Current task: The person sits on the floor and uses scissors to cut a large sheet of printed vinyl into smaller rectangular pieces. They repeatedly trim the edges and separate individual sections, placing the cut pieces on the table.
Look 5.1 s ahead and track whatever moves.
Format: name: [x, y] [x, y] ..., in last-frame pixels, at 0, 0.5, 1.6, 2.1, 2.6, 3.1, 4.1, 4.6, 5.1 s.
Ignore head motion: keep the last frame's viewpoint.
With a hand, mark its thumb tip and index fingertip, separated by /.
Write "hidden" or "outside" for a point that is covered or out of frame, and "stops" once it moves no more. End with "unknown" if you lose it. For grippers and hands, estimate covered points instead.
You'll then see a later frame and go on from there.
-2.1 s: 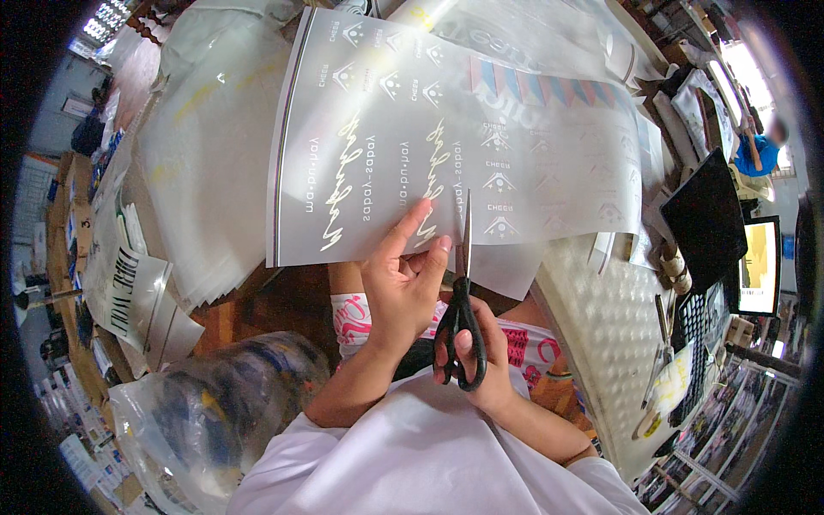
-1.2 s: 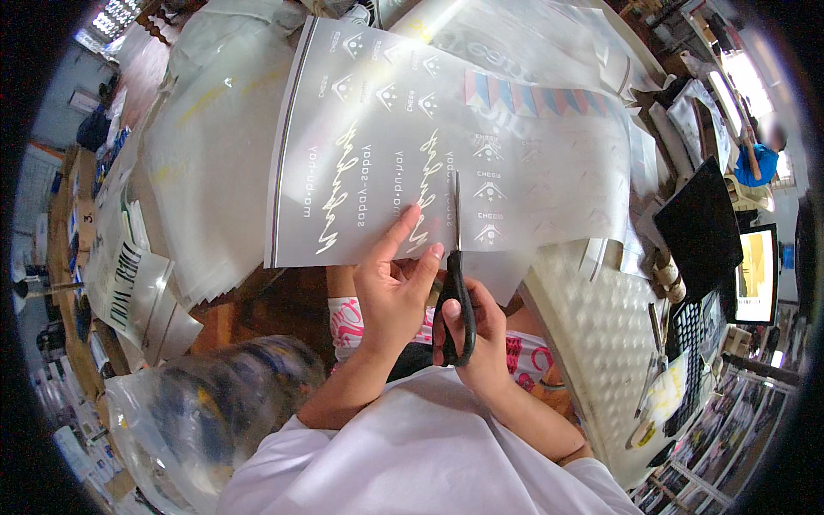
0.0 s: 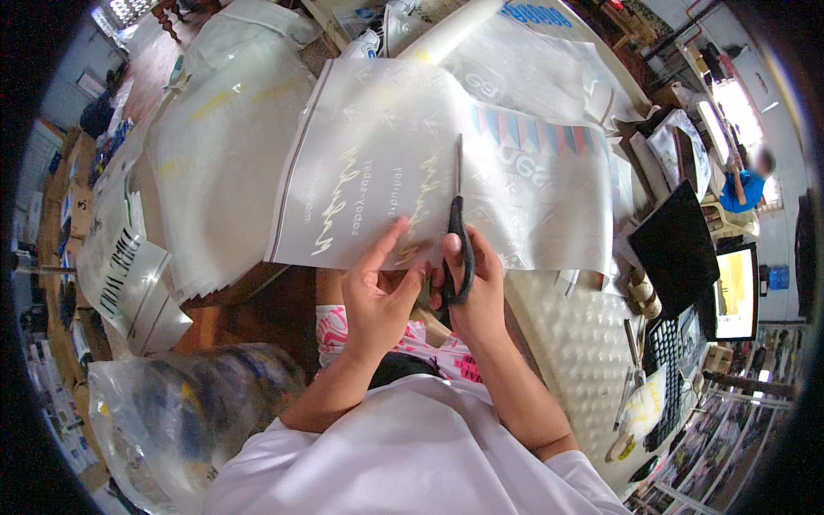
black-handled scissors: [457, 221] [558, 237] [509, 208] [515, 215] [522, 222] [538, 216] [568, 211] [613, 210] [647, 279]
translucent vinyl sheet with Mabuhay script: [386, 174] [406, 141] [314, 117] [317, 122] [324, 118] [345, 131] [418, 162] [515, 201] [550, 325]
vinyl sheet with logos and pink-blue triangles: [537, 191] [559, 200] [490, 203] [479, 223] [476, 220] [549, 195] [600, 161] [587, 203] [573, 238]
left hand: [420, 263]/[403, 221] [425, 213]/[401, 142] [315, 214]/[270, 122] [315, 219]/[260, 115] [317, 221]/[260, 112] [347, 254]/[304, 135] [402, 289]/[395, 164] [472, 307]/[515, 202] [501, 368]/[552, 309]
right hand: [454, 235]/[440, 229] [584, 286]/[537, 244] [529, 278]/[486, 214] [530, 292]/[495, 224] [529, 301]/[502, 231] [548, 304]/[505, 215] [558, 294]/[533, 216] [611, 263]/[575, 216] [624, 306]/[632, 273]

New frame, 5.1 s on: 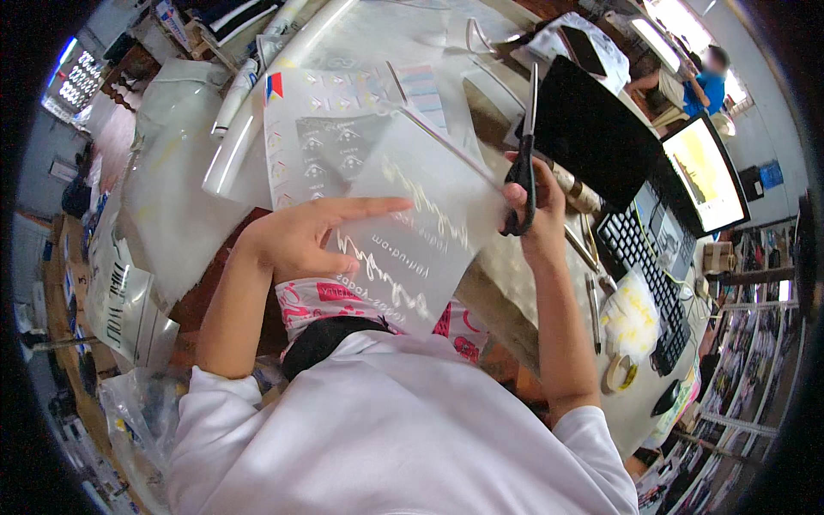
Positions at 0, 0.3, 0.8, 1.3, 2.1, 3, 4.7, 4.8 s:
black-handled scissors: [527, 154] [535, 194] [506, 199] [496, 200] [497, 199] [486, 201] [545, 230] [536, 254]
translucent vinyl sheet with Mabuhay script: [415, 225] [436, 225] [450, 232] [450, 232] [450, 232] [450, 232] [461, 160] [459, 158]
large curled vinyl sheet with white lettering: [354, 45] [354, 45] [354, 45] [354, 45] [354, 45] [347, 104] [328, 126] [328, 126]
left hand: [356, 268]/[405, 207] [402, 199]/[449, 170] [368, 110]/[373, 67] [347, 111]/[349, 85] [369, 59]/[372, 58] [390, 35]/[383, 15] [467, 213]/[481, 187] [464, 211]/[480, 187]
right hand: [502, 187]/[512, 157] [515, 217]/[525, 194] [504, 238]/[515, 205] [495, 243]/[510, 206] [496, 242]/[511, 208] [490, 243]/[503, 210] [532, 258]/[533, 239] [530, 273]/[529, 254]

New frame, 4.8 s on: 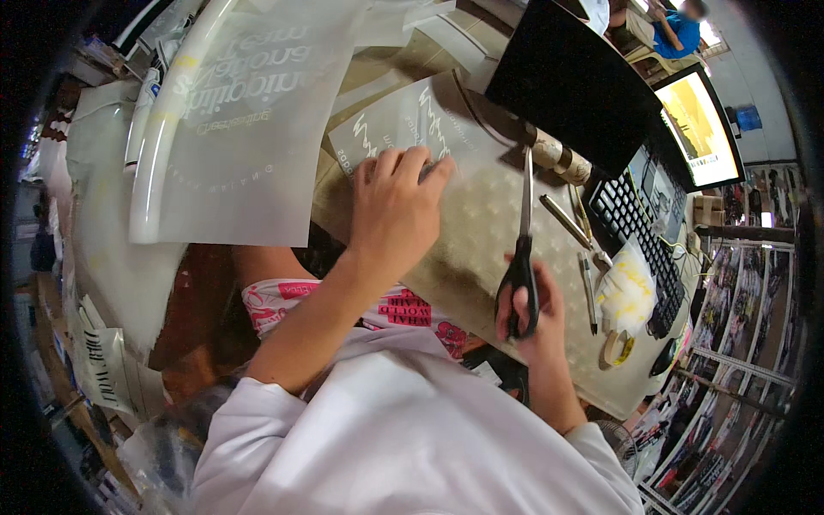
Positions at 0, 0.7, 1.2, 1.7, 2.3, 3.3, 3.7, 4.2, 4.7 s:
black-handled scissors: [523, 250] [455, 338] [449, 304] [449, 304] [449, 302] [459, 278] [462, 266] [460, 229] [492, 195]
translucent vinyl sheet with Mabuhay script: [415, 134] [412, 181] [415, 191] [415, 190] [412, 190] [415, 202] [412, 203] [402, 186] [375, 175]
left hand: [429, 202]/[445, 170] [415, 245]/[444, 224] [428, 258]/[449, 236] [430, 259]/[448, 238] [430, 260]/[451, 238] [428, 277]/[451, 255] [421, 278]/[449, 256] [409, 261]/[431, 248] [374, 244]/[391, 238]
right hand: [519, 278]/[513, 246] [448, 377]/[443, 343] [437, 338]/[433, 311] [434, 337]/[435, 310] [431, 335]/[435, 313] [440, 304]/[443, 287] [443, 290]/[446, 276] [444, 246]/[446, 236] [489, 213]/[480, 205]

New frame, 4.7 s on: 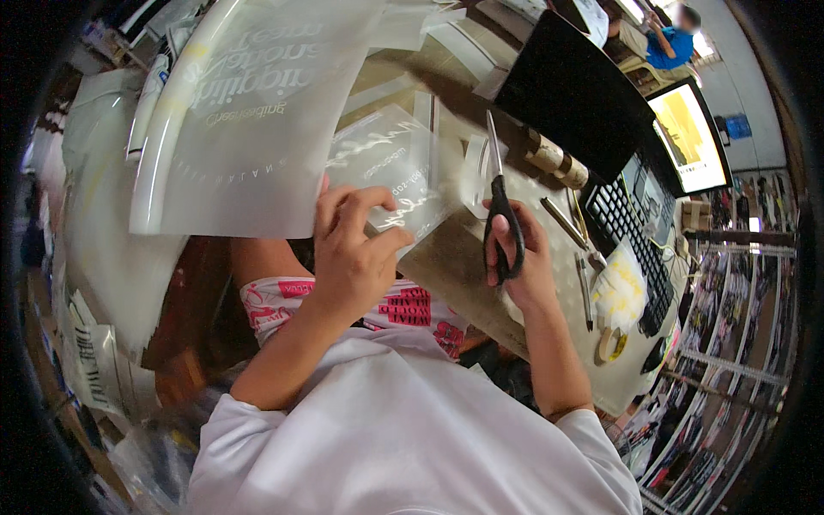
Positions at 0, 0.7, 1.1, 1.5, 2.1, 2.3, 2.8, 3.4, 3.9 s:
black-handled scissors: [498, 196] [508, 215] [504, 221] [505, 237] [518, 233] [517, 232] [512, 232] [511, 232] [525, 230]
translucent vinyl sheet with Mabuhay script: [386, 174] [408, 141] [388, 74] [434, 85] [456, 112] [456, 111] [452, 106] [453, 99] [465, 122]
left hand: [384, 241]/[403, 235] [386, 181]/[379, 168] [364, 133]/[335, 73] [423, 150]/[373, 84] [443, 173]/[400, 105] [443, 173]/[398, 104] [440, 171]/[393, 102] [440, 166]/[389, 92] [450, 194]/[400, 119]
right hand: [496, 213]/[485, 206] [506, 245]/[492, 225] [497, 254]/[487, 229] [525, 285]/[474, 246] [528, 281]/[486, 237] [525, 282]/[486, 238] [508, 284]/[485, 239] [485, 286]/[486, 243] [505, 281]/[497, 237]

